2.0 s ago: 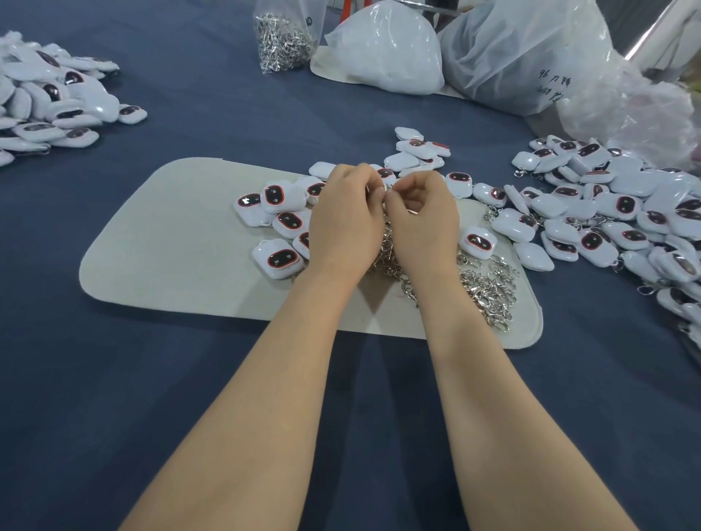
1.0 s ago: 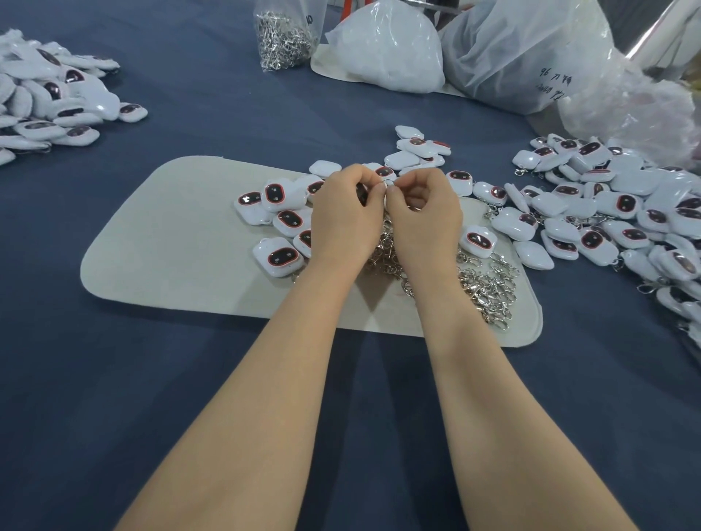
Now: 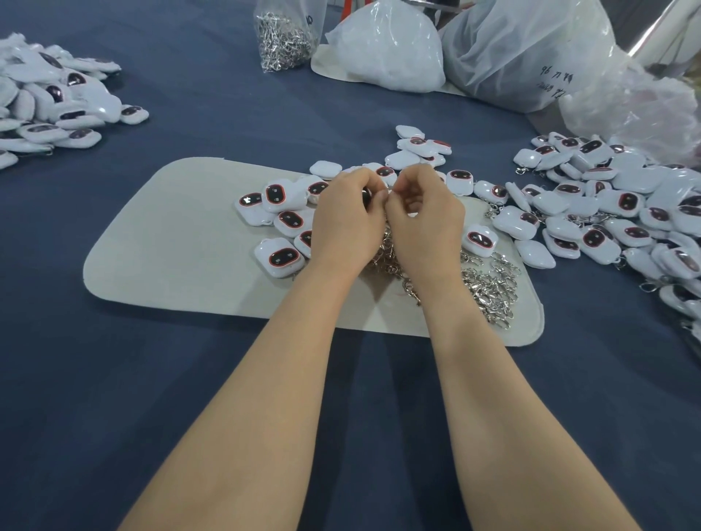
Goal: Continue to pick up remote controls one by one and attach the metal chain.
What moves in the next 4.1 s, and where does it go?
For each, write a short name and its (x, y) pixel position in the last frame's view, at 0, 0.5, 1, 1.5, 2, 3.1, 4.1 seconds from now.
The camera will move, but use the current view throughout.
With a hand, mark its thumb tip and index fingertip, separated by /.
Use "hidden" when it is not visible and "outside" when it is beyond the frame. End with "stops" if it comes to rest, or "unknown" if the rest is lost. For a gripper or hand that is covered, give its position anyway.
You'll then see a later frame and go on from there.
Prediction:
white remote control with red-ringed black buttons: (367, 197) (376, 185) (371, 186) (373, 187) (370, 185) (362, 185) (365, 190)
left hand: (377, 189)/(385, 194) (387, 191)/(384, 168) (382, 190)/(376, 169) (382, 190)/(378, 169) (378, 189)/(375, 167) (369, 189)/(362, 170) (373, 188)/(376, 185)
right hand: (395, 199)/(391, 192) (409, 196)/(407, 189) (409, 194)/(406, 188) (404, 196)/(401, 189) (401, 196)/(396, 193) (403, 189)/(394, 182) (404, 185)/(400, 175)

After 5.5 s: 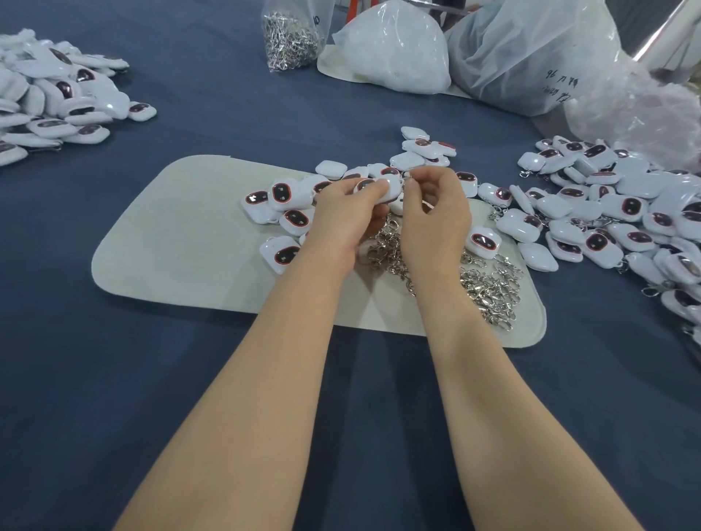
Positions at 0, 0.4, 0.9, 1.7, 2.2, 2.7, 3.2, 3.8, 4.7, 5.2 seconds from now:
white remote control with red-ringed black buttons: (377, 188) (378, 186) (378, 189) (378, 172) (368, 167) (367, 174) (378, 163) (485, 164) (529, 214) (529, 214)
white remote control with red-ringed black buttons: hidden hidden hidden hidden hidden hidden hidden (407, 205) (394, 181) (373, 175)
metal keychain clasp: (406, 176) (410, 177) (406, 180) (394, 190) (390, 188) (396, 182) (386, 192) (442, 179) hidden hidden
left hand: (383, 184)/(388, 186) (387, 183)/(390, 184) (383, 187)/(386, 182) (380, 174)/(382, 142) (371, 170)/(366, 145) (368, 172)/(369, 159) (383, 160)/(378, 147) (355, 168)/(351, 149) (400, 172)/(390, 164) (375, 170)/(369, 164)
right hand: (411, 181)/(410, 173) (414, 180)/(411, 174) (413, 177)/(408, 180) (398, 192)/(394, 198) (392, 186)/(389, 190) (400, 179)/(399, 188) (391, 189)/(387, 198) (458, 178)/(454, 177) (414, 169)/(412, 179) (375, 226)/(386, 218)

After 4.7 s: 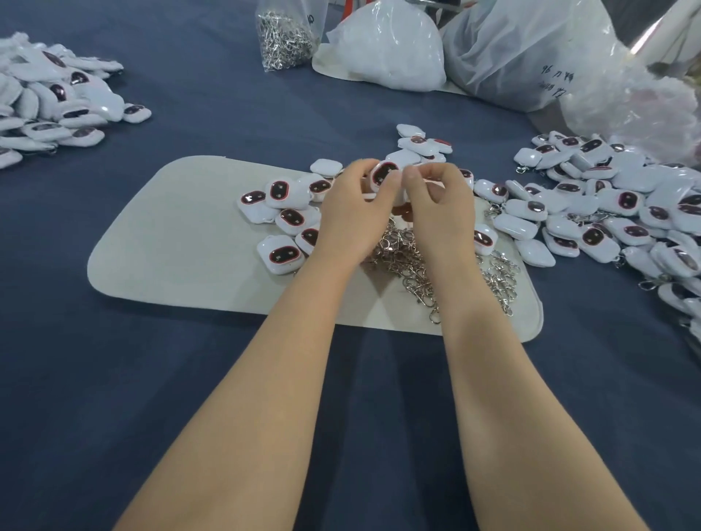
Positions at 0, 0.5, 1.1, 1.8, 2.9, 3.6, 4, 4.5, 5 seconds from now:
white remote control with red-ringed black buttons: (389, 178) (368, 174) (376, 178) (388, 176) (388, 172) (375, 198) stops
metal keychain clasp: hidden (378, 222) (413, 199) hidden hidden (419, 178) (412, 182) (405, 188) (402, 187)
left hand: (395, 170)/(385, 162) (370, 168)/(363, 162) (375, 170)/(373, 166) (383, 178)/(374, 157) (382, 167)/(381, 161) (393, 191)/(365, 176) (401, 187)/(406, 185) (394, 194)/(398, 184) (396, 192)/(396, 192)
right hand: (409, 166)/(407, 177) (372, 224)/(383, 217) (418, 186)/(421, 174) (407, 168)/(399, 194) (390, 177)/(390, 185) (418, 182)/(420, 175) (423, 172)/(426, 175) (412, 177)/(421, 178) (407, 181)/(417, 180)

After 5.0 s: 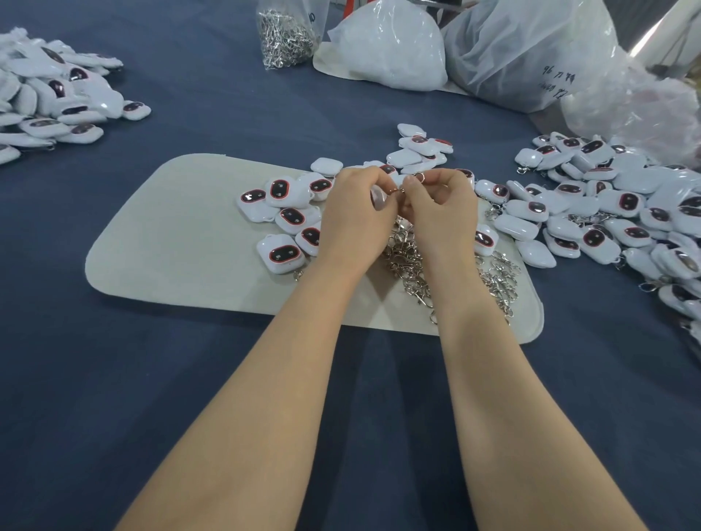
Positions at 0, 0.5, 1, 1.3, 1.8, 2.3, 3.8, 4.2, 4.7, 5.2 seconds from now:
white remote control with red-ringed black buttons: (378, 197) (361, 190) (364, 191) (366, 193) (361, 191) (366, 194) (365, 194) (367, 193) (373, 191) (379, 189)
metal keychain clasp: (403, 186) (388, 178) (391, 179) (391, 180) (384, 184) (390, 182) (389, 185) (388, 185) (388, 188) (412, 192)
left hand: (397, 191)/(397, 191) (379, 177)/(386, 184) (382, 174)/(390, 186) (385, 176)/(388, 189) (372, 179)/(380, 186) (386, 178)/(389, 189) (381, 184)/(386, 187) (376, 184)/(382, 186) (370, 187)/(380, 187) (394, 187)/(379, 160)
right hand: (408, 180)/(418, 179) (393, 183)/(386, 175) (395, 183)/(390, 179) (400, 187)/(392, 178) (386, 189)/(383, 187) (401, 188)/(388, 179) (396, 188)/(396, 177) (394, 192)/(396, 184) (392, 196)/(393, 187) (419, 195)/(417, 186)

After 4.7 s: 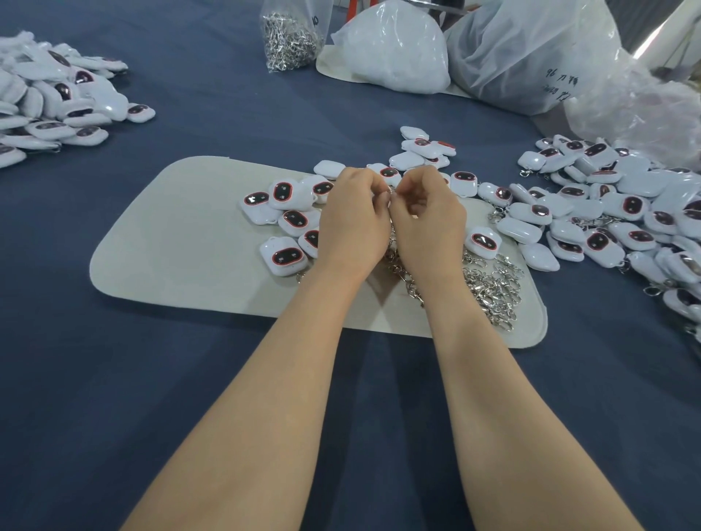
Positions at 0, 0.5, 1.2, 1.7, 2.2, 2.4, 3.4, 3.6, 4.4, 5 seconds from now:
metal keychain clasp: (391, 191) (415, 195) (407, 192) (406, 193) (403, 194) (400, 195) (404, 187) stops
left hand: (374, 190)/(384, 190) (397, 190)/(382, 163) (392, 187)/(382, 176) (392, 189)/(386, 177) (388, 188)/(381, 175) (389, 188)/(383, 177) (379, 190)/(373, 185) (384, 192)/(370, 183) (379, 187)/(370, 172) (381, 184)/(371, 174)
right hand: (396, 199)/(397, 190) (423, 198)/(420, 189) (415, 195)/(415, 188) (416, 196)/(413, 186) (412, 196)/(404, 195) (411, 196)/(404, 194) (407, 188)/(410, 180) (417, 192)/(410, 183) (401, 199)/(401, 189) (412, 185)/(405, 182)

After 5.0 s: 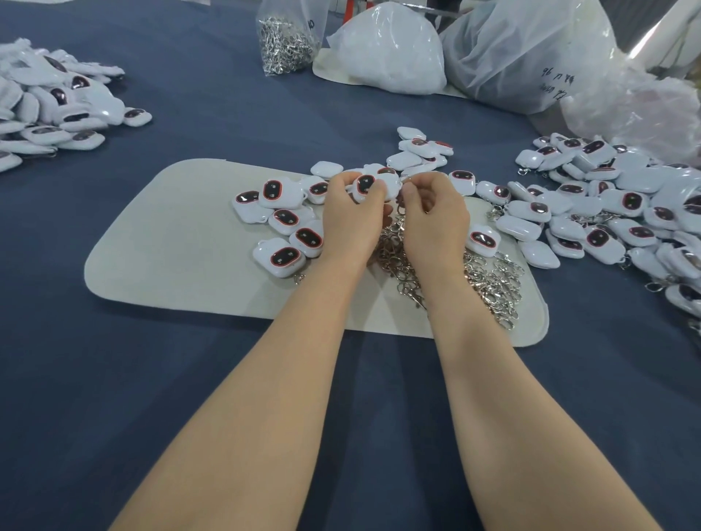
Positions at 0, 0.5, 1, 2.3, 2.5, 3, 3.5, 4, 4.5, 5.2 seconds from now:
white remote control with red-ringed black buttons: (375, 186) (379, 177) (369, 185) (375, 177) (376, 179) (374, 175) (375, 173) (378, 171) (380, 173) (379, 165)
metal keychain clasp: (402, 186) (395, 196) (397, 190) (396, 194) (394, 195) (398, 188) (397, 200) (402, 190) (409, 189) (399, 190)
left hand: (377, 183)/(367, 174) (377, 181)/(380, 145) (366, 181)/(360, 169) (373, 178)/(372, 146) (371, 178)/(370, 145) (372, 172)/(364, 177) (375, 170)/(373, 162) (366, 172)/(367, 173) (375, 163)/(372, 165) (370, 163)/(373, 150)
right hand: (409, 184)/(402, 181) (406, 196)/(397, 201) (398, 194)/(397, 189) (405, 196)/(398, 193) (403, 199)/(395, 195) (406, 189)/(402, 184) (408, 191)/(402, 186) (409, 176)/(404, 178) (415, 175)/(411, 182) (399, 179)/(398, 192)

